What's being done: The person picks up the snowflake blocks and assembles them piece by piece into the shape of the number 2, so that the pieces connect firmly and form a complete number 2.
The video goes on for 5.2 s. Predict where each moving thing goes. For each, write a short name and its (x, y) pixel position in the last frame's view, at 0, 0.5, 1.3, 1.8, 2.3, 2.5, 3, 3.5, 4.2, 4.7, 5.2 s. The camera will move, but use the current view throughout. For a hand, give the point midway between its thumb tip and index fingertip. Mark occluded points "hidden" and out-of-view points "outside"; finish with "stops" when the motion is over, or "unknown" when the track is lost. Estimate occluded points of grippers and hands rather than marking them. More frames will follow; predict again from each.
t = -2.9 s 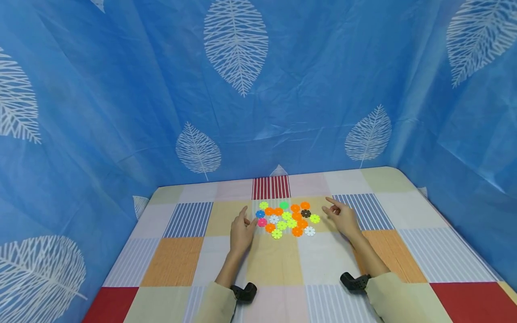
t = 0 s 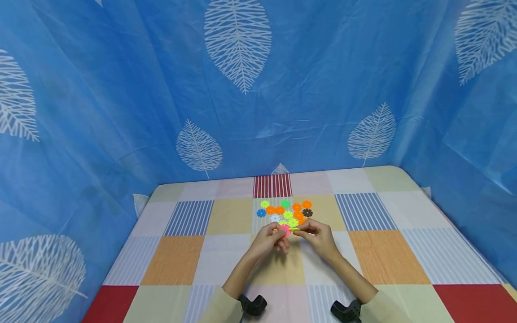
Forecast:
pink snowflake block: (284, 230) (284, 232) (281, 233) (282, 233) (283, 234) (284, 233) (284, 250) (279, 252) stops
yellow snowflake block: (293, 229) (292, 232) (289, 232) (291, 232) (291, 234) (293, 233) (288, 242) (283, 243) stops
white snowflake block: hidden hidden (312, 229) (300, 231) (299, 232) (299, 228) (291, 234) (288, 235) stops
right hand: (300, 233) (297, 235) (313, 230) (305, 230) (303, 232) (302, 227) (297, 230) (300, 230) (298, 233) stops

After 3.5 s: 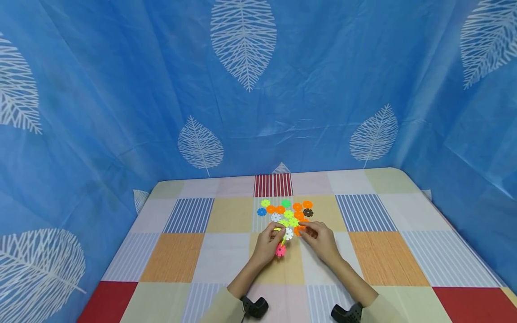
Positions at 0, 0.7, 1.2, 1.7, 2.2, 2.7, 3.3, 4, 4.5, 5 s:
pink snowflake block: (280, 251) (279, 252) (280, 252) (281, 254) (279, 257) (278, 254) (258, 243) (263, 250) (264, 248) (239, 229)
yellow snowflake block: (284, 242) (283, 242) (282, 242) (283, 245) (283, 247) (281, 245) (260, 235) (267, 242) (266, 239) (238, 220)
white snowflake block: (289, 234) (288, 234) (287, 234) (288, 237) (289, 239) (285, 238) (263, 228) (271, 235) (271, 232) (240, 212)
orange snowflake block: (298, 231) (296, 232) (295, 233) (296, 234) (293, 237) (291, 232) (268, 222) (274, 227) (275, 225) (244, 205)
yellow snowflake block: hidden hidden hidden hidden hidden hidden (279, 231) (283, 225) (282, 223) (249, 199)
yellow snowflake block: (288, 214) (288, 214) (288, 214) (288, 214) (288, 214) (288, 214) (288, 214) (288, 214) (288, 214) (302, 215)
left hand: (287, 231) (288, 231) (286, 230) (288, 233) (290, 235) (286, 228) (265, 219) (273, 224) (270, 221) (237, 203)
right hand: (301, 229) (299, 233) (299, 235) (298, 235) (297, 238) (297, 231) (281, 231) (288, 225) (286, 222) (269, 204)

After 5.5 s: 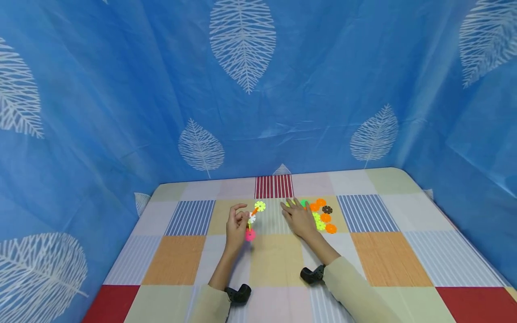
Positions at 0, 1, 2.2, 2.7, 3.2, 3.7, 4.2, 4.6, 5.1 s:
pink snowflake block: (250, 235) (276, 246) (283, 270) (278, 270) (276, 264) (271, 262) stops
yellow snowflake block: (250, 226) (276, 237) (279, 261) (277, 261) (276, 256) (271, 254) hidden hidden hidden
white snowflake block: (251, 218) (278, 229) (277, 251) (276, 252) (277, 247) (275, 245) hidden hidden hidden
orange snowflake block: (254, 212) (282, 222) (279, 243) (279, 243) (281, 240) hidden hidden hidden hidden
yellow snowflake block: (260, 206) (289, 218) (284, 235) stops
blue snowflake block: (274, 214) (300, 219) (292, 232) (293, 234) (296, 231) (293, 231) stops
white snowflake block: (277, 218) (277, 218) (277, 218) (277, 218) (297, 221) (316, 223) (301, 227) (298, 229) (297, 233)
orange snowflake block: (330, 229) (358, 236) stops
yellow snowflake block: (320, 225) (345, 233) stops
yellow snowflake block: (316, 217) (340, 223) stops
brown snowflake block: (327, 209) (344, 211) stops
green snowflake block: (304, 204) (323, 208) stops
yellow snowflake block: (290, 204) (314, 208) stops
orange snowflake block: (314, 207) (334, 208) stops
orange snowflake block: (326, 218) (350, 220) stops
left hand: (248, 209) (278, 220) (286, 231) stops
right hand: (283, 208) (305, 218) (295, 234) (295, 236) (299, 231) (316, 224) (303, 225) (301, 228) (298, 230)

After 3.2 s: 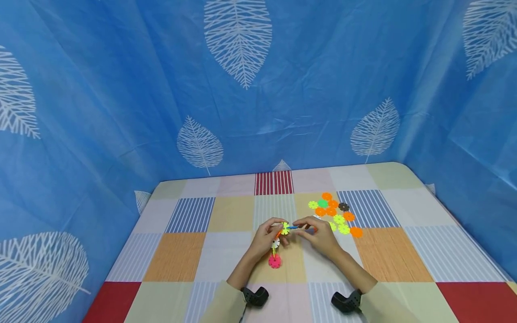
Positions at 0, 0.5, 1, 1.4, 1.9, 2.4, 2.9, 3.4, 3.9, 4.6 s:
pink snowflake block: (275, 261) (269, 258) (268, 258) (268, 258) (269, 260) (267, 257) (268, 258) (270, 260) (277, 269) (278, 274)
yellow snowflake block: (274, 253) (269, 251) hidden hidden hidden hidden hidden (269, 253) (274, 261) (275, 266)
white snowflake block: (275, 244) (273, 242) hidden hidden hidden hidden hidden hidden (273, 252) (271, 258)
orange snowflake block: (279, 237) hidden hidden hidden hidden hidden hidden hidden (275, 244) (274, 249)
yellow snowflake block: (285, 229) (282, 228) (280, 227) (280, 227) (282, 230) (274, 224) (275, 225) (277, 226) (279, 236) (279, 240)
blue snowflake block: (293, 228) (290, 228) (288, 227) (288, 226) (289, 230) (282, 224) (283, 224) (285, 224) (285, 231) (284, 235)
white snowflake block: (315, 219) (315, 220) (300, 224) (297, 226) (295, 230) (289, 223) (291, 223) (292, 221) (291, 226) (290, 229)
orange snowflake block: (317, 231) (317, 231) (317, 231) (317, 231) (317, 231) (317, 231) (318, 231) (303, 227) (301, 228) (298, 231)
right hand: (298, 228) (316, 221) (302, 222) (299, 224) (297, 227) (323, 223) (319, 231) (307, 229) (305, 231) (301, 234)

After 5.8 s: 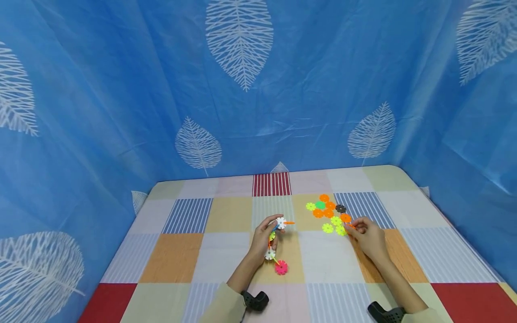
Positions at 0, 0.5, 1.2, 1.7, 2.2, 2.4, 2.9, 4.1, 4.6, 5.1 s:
pink snowflake block: (281, 267) (281, 268) (281, 265) (279, 252) (289, 240) (290, 238) (297, 240) (307, 265) (307, 266) (306, 270)
yellow snowflake block: (275, 262) (276, 262) (276, 260) (272, 249) (281, 244) (284, 242) (292, 246) (299, 268) (299, 269) (298, 272)
white snowflake block: (270, 255) (270, 255) (270, 254) (264, 246) (273, 245) (277, 246) (286, 252) (291, 270) stops
orange snowflake block: (270, 245) (270, 246) (270, 245) (260, 238) (265, 241) (269, 244) (277, 253) (283, 265) stops
yellow snowflake block: (272, 236) (272, 237) (271, 236) (259, 230) (260, 235) (261, 240) (269, 251) (275, 260) stops
blue snowflake block: (275, 230) (276, 230) (275, 230) (261, 222) (259, 226) (257, 233) (263, 243) (271, 250) stops
white snowflake block: (281, 223) (281, 223) (281, 223) (263, 213) (256, 217) (255, 225) (261, 236) (272, 241) stops
orange snowflake block: (289, 223) (290, 223) (288, 225) (270, 212) (263, 215) (259, 219) (262, 229) hidden hidden hidden
orange snowflake block: (352, 226) (300, 224) (295, 228) (278, 210) (270, 207) (261, 210) (264, 222) (277, 227) (279, 228) (280, 229)
yellow snowflake block: (327, 228) (327, 228) (327, 228) (327, 228) (327, 228) (327, 228) (327, 228) (290, 224) (289, 226) (289, 229)
left hand: (282, 219) (281, 220) (282, 219) (263, 211) (259, 216) (257, 217) (263, 218) (277, 225) (279, 226) (281, 227)
right hand: (349, 227) (303, 222) (300, 226) (284, 246) (291, 239) (294, 237) (299, 232) (295, 226) (294, 229) (294, 231)

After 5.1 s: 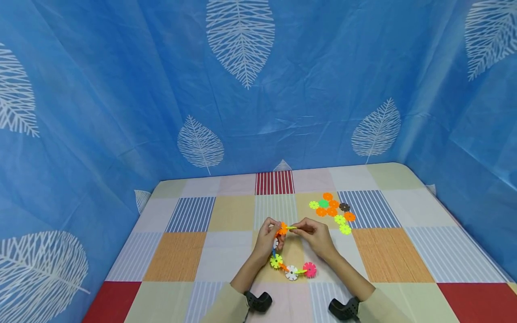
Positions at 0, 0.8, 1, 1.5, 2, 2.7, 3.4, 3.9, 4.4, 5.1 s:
yellow snowflake block: (345, 229) (345, 229) (344, 229) (344, 229) (337, 228) (298, 227) stops
yellow snowflake block: (340, 219) (340, 219) (340, 219) (340, 219) (340, 219) (340, 219) (340, 219) (340, 218) (314, 222) (307, 229)
right hand: (296, 231) (319, 224) (342, 225) (347, 230) (336, 229) (301, 227) (306, 225) (339, 219) (318, 224) (312, 234)

